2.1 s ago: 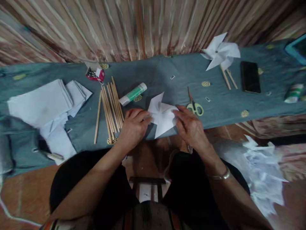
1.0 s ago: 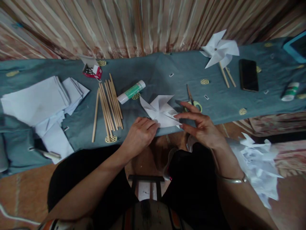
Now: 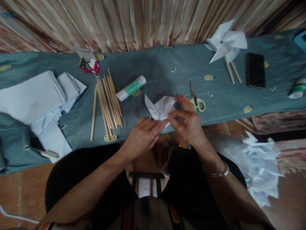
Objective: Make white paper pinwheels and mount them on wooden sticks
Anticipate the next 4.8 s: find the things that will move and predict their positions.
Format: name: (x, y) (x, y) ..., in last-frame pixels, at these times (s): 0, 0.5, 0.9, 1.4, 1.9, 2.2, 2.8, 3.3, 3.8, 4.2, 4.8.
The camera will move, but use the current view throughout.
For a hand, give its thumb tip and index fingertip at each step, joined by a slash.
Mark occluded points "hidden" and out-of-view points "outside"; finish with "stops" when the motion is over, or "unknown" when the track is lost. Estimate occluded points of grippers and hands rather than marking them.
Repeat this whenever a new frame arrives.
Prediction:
white paper pinwheel: (161, 112) (162, 111) (162, 111) (162, 111) (161, 112) (161, 112) (162, 113) (160, 112) (159, 111) (156, 113) (151, 107)
left hand: (159, 131)/(167, 122) (161, 132)/(167, 127) (161, 133)/(166, 127) (161, 132)/(166, 128) (161, 132)/(166, 128) (161, 133)/(165, 128) (149, 121)/(153, 119) (145, 118)/(148, 114) (144, 105)/(153, 113) (146, 103)/(154, 105) (154, 114)/(150, 103)
right hand: (168, 117)/(167, 119) (168, 117)/(167, 119) (168, 117)/(167, 118) (167, 117)/(164, 117) (167, 118)/(160, 114) (168, 120)/(161, 116) (169, 124)/(160, 116) (167, 122)/(160, 117) (166, 117)/(159, 115) (155, 127)/(156, 112) (148, 133)/(149, 111)

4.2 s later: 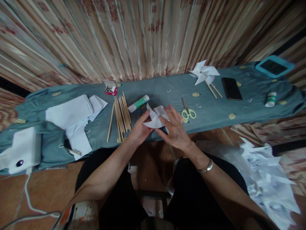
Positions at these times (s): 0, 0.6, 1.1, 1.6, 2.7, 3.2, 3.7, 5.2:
white paper pinwheel: (157, 118) (153, 112) (152, 112) (136, 102) (51, 100) (54, 99) (59, 98) (64, 99)
left hand: (150, 110)/(156, 112) (155, 116)/(153, 110) (155, 115)/(152, 110) (136, 106)/(132, 101) (56, 103)/(47, 97) (59, 101)/(53, 98) (63, 101)/(56, 96) (67, 102)/(60, 96)
right hand: (157, 129)/(157, 118) (152, 131)/(152, 115) (151, 131)/(150, 115) (178, 95)/(175, 91) (109, 91)/(109, 91) (108, 89)/(109, 88) (107, 88)/(109, 87) (110, 87)/(109, 89)

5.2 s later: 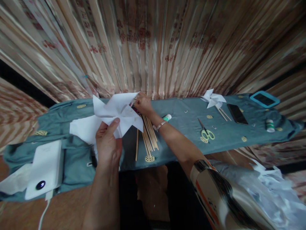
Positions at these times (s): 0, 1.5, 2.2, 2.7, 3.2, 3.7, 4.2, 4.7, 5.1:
white paper pinwheel: (118, 116) (174, 119) (177, 121) (180, 122) (186, 125) (194, 130) stops
small metal thumbtack: hidden hidden (192, 133) (195, 134) (199, 136) (194, 133) stops
left hand: (122, 119)/(114, 113) (175, 122)/(170, 116) (178, 123)/(173, 117) (181, 125)/(175, 119) (187, 127)/(183, 122) (196, 133)/(192, 126) stops
right hand: (137, 103)/(135, 105) (185, 135)/(183, 136) (194, 137)/(190, 135) (190, 138)/(187, 139) (200, 137)/(199, 136) (197, 135)/(194, 134) stops

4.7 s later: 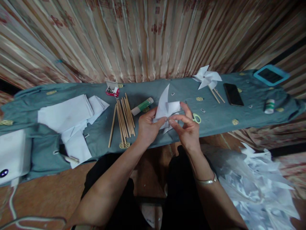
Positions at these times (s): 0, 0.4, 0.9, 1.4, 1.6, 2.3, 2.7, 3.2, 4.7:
white paper pinwheel: (167, 116) (167, 115) (166, 116) (165, 117) (166, 119) (169, 123) stops
small metal thumbtack: (168, 119) (168, 119) (168, 120) (166, 121) (166, 122) (168, 125) stops
left hand: (167, 118)/(167, 109) (168, 119)/(167, 108) (167, 120)/(166, 110) (166, 121)/(166, 111) (167, 122)/(166, 112) (167, 124)/(168, 115) (167, 124)/(168, 116) (166, 124)/(168, 120) (166, 126)/(167, 125)

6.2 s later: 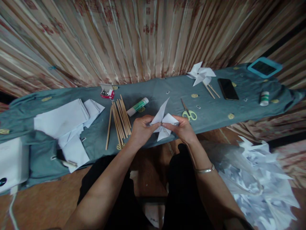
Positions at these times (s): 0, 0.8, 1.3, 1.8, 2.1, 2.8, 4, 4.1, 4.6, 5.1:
white paper pinwheel: (162, 123) (162, 123) (163, 125) (165, 126) (165, 126) (165, 127) (166, 128) (167, 128) (168, 133) (163, 132)
small metal thumbtack: (161, 123) (162, 123) (163, 126) (165, 126) (165, 126) (165, 127) (166, 129) (167, 129) (167, 134) hidden
left hand: (161, 123)/(161, 122) (162, 124)/(161, 123) (164, 126)/(163, 125) (166, 128)/(164, 126) (167, 128)/(165, 125) (166, 128)/(165, 127) (169, 130)/(165, 128) (169, 131)/(165, 128) (169, 136)/(167, 134) (162, 136)/(161, 136)
right hand: (161, 126)/(162, 123) (164, 126)/(163, 122) (163, 128)/(164, 124) (166, 124)/(166, 124) (167, 124)/(166, 123) (165, 129)/(166, 126) (172, 131)/(168, 127) (172, 132)/(169, 127) (168, 137)/(170, 134) (162, 137)/(165, 134)

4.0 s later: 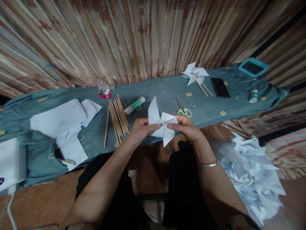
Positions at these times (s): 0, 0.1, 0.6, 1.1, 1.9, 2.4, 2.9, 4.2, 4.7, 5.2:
white paper pinwheel: (162, 125) (162, 125) (163, 129) (159, 128) (163, 127) (164, 128) (154, 141) (162, 138) stops
wooden stick: (107, 126) (107, 126) (107, 126) (107, 126) (106, 127) (102, 126) (152, 130) (167, 127) stops
left hand: (164, 126)/(160, 125) (164, 127)/(161, 125) (164, 131)/(163, 131) (158, 132)/(157, 133) (108, 115)/(108, 111) (107, 115)/(108, 110) (157, 131)/(156, 128) (165, 134)/(161, 134) stops
right hand: (167, 126)/(163, 123) (167, 127)/(165, 123) (163, 133)/(165, 130) (157, 132)/(161, 131) (164, 129)/(167, 129) (166, 131)/(170, 133) (162, 145)/(160, 143) (174, 133)/(172, 130) stops

